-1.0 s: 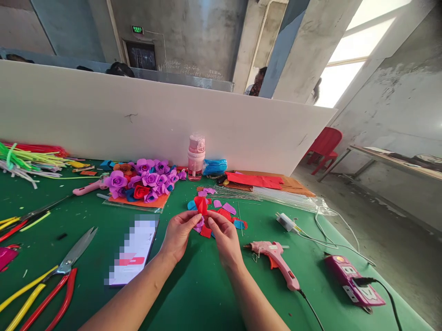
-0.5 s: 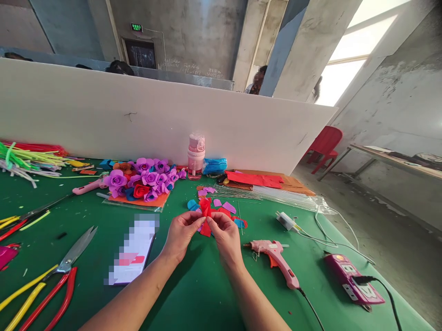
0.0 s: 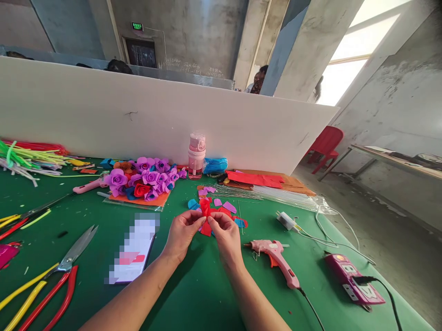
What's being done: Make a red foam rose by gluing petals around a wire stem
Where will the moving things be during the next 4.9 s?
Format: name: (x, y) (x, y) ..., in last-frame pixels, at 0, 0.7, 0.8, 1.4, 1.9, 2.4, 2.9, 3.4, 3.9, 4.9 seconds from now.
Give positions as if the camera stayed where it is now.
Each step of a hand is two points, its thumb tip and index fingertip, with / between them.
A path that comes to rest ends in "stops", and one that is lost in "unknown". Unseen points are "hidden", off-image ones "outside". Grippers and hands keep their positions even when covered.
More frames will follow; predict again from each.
pink hot glue gun: (274, 254) (274, 254) (274, 254) (274, 254) (281, 242) (248, 232) (236, 229) (235, 228) (235, 228) (248, 228)
right hand: (208, 217)/(208, 219) (209, 217)/(208, 220) (210, 217)/(207, 220) (282, 229)/(278, 233) (282, 255)/(286, 257) (247, 241)/(244, 231) (237, 244)/(234, 227) (237, 243)/(235, 223) (237, 242)/(236, 223) (251, 234)/(246, 238)

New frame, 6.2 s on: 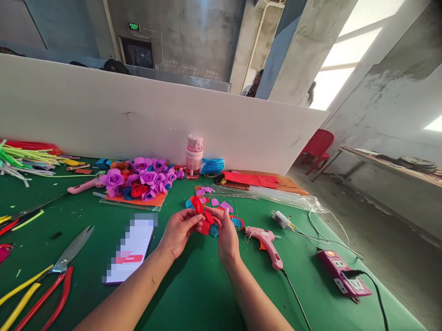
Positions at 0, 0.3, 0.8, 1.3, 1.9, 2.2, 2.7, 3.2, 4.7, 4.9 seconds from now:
red foam rose bud on wire stem: (197, 204) (197, 204) (197, 204) (197, 204) (199, 207) (190, 198) (199, 206) (204, 205) (180, 194) (184, 194)
left hand: (204, 216)/(202, 215) (204, 215)/(201, 215) (204, 216)/(202, 216) (205, 215)/(201, 216) (206, 216)/(200, 220) (198, 210)/(195, 213) (204, 215)/(200, 219) (207, 219)/(203, 220) (192, 205)/(187, 213) (199, 211)/(194, 212)
right hand: (226, 210)/(207, 209) (224, 211)/(204, 211) (220, 213)/(203, 211) (208, 223)/(199, 211) (195, 229)/(198, 213) (221, 209)/(214, 211) (219, 209)/(217, 223) (219, 209)/(213, 221) (233, 204)/(231, 220) (232, 205)/(231, 213)

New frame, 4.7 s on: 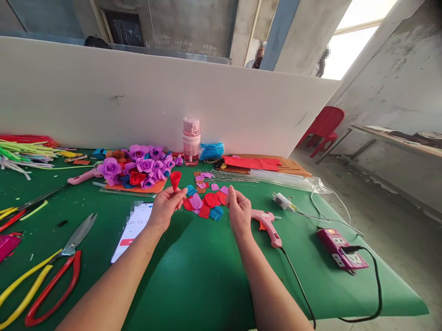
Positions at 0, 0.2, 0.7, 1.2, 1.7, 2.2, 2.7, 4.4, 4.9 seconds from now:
red foam rose bud on wire stem: (175, 179) (179, 180) (206, 181) (210, 185) (212, 185) (210, 176) (193, 183) (211, 221) (211, 221)
pink hot glue gun: (266, 221) (266, 221) (266, 221) (266, 221) (266, 221) (266, 221) (266, 221) hidden (225, 250)
red foam petal: hidden hidden hidden hidden hidden hidden (205, 197) (201, 244) (201, 244)
left hand: (188, 190)/(183, 198) (195, 196)/(190, 197) (205, 197)/(202, 198) (209, 199)/(204, 194) (207, 197)/(205, 199) (210, 191)/(205, 195) (209, 199)/(205, 200) (199, 237)/(199, 240) (198, 237)/(200, 240)
right hand: (230, 187)/(228, 203) (228, 188)/(228, 196) (215, 194)/(209, 206) (242, 185)/(224, 196) (240, 185)/(224, 196) (228, 187)/(222, 194) (209, 198)/(208, 200) unknown

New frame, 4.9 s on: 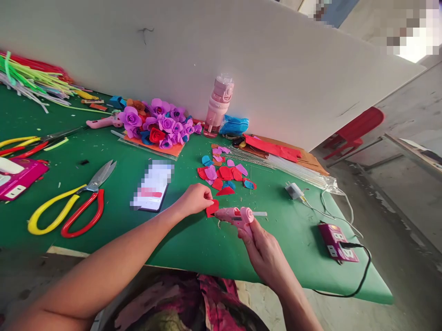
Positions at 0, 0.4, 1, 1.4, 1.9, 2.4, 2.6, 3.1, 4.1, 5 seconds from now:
red foam rose bud on wire stem: (225, 191) (226, 192) (226, 191) (226, 191) (226, 191) (226, 191) (226, 191) (226, 191) (226, 191) (218, 170)
pink hot glue gun: (238, 217) (237, 216) (237, 216) (239, 216) (245, 216) (238, 217) (241, 216) (241, 217) (241, 216) (282, 207)
red foam petal: (212, 209) (212, 208) (212, 209) (212, 208) (213, 209) (212, 208) (213, 208) (213, 208) (213, 208) (224, 203)
left hand: (210, 202)/(211, 205) (210, 202)/(211, 205) (211, 202)/(211, 206) (211, 202)/(211, 206) (211, 202)/(211, 206) (211, 202)/(211, 206) (211, 202)/(212, 206) (211, 202)/(211, 206) (211, 202)/(211, 206) (226, 197)/(216, 194)
right hand: (243, 229)/(237, 212) (242, 228)/(237, 212) (242, 228)/(235, 219) (244, 228)/(238, 213) (249, 226)/(244, 212) (242, 228)/(237, 215) (244, 228)/(240, 215) (244, 228)/(240, 217) (244, 226)/(240, 215) (287, 209)/(286, 217)

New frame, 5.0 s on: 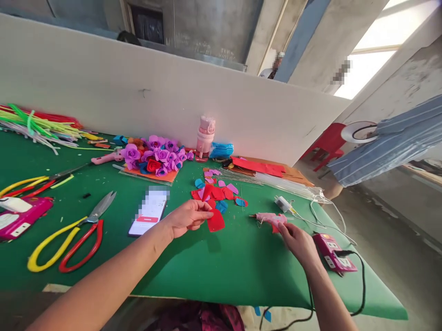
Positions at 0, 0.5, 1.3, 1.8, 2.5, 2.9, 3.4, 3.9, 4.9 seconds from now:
red foam rose bud on wire stem: (207, 191) (217, 184) (210, 186) (214, 178) (220, 180) (219, 180) (223, 185) stops
red foam petal: (215, 221) (213, 203) (210, 206) (224, 192) (232, 186) (228, 188) (229, 188) (232, 184) (229, 186)
left hand: (216, 215)/(207, 213) (215, 199)/(209, 200) (212, 200)/(207, 203) (214, 191)/(211, 192) (220, 191)/(215, 195) (221, 195)/(217, 195) (226, 198)/(221, 197) stops
right hand: (276, 222)/(278, 231) (224, 186)/(217, 189) (216, 202)/(213, 203) (229, 192)/(228, 197) (237, 185)/(232, 190) (234, 187)/(228, 191) (234, 187)/(228, 193) (238, 185)/(231, 189) (234, 187)/(227, 191)

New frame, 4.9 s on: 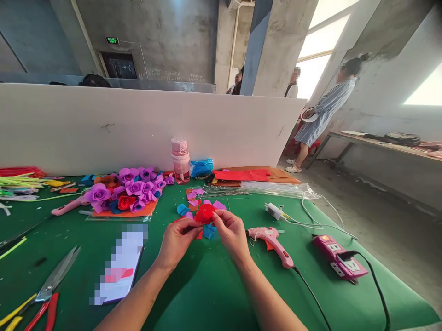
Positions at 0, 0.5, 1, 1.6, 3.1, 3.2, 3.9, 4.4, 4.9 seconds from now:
red foam petal: (207, 212) (206, 212) (206, 212) (206, 212) (202, 208) (202, 208) (202, 209) (209, 205) (197, 210)
left hand: (205, 228)/(203, 228) (204, 228)/(203, 227) (204, 227)/(203, 227) (204, 228)/(203, 228) (204, 225)/(203, 226) (204, 225)/(203, 227) (204, 225)/(204, 226) (197, 221)/(197, 218) (196, 221)/(199, 222)
right hand: (212, 213)/(207, 219) (212, 213)/(207, 219) (211, 214)/(204, 217) (209, 215)/(203, 219) (198, 225)/(200, 221) (198, 225)/(199, 223) (198, 224)/(202, 226) (205, 218)/(206, 220) (197, 226)/(199, 228)

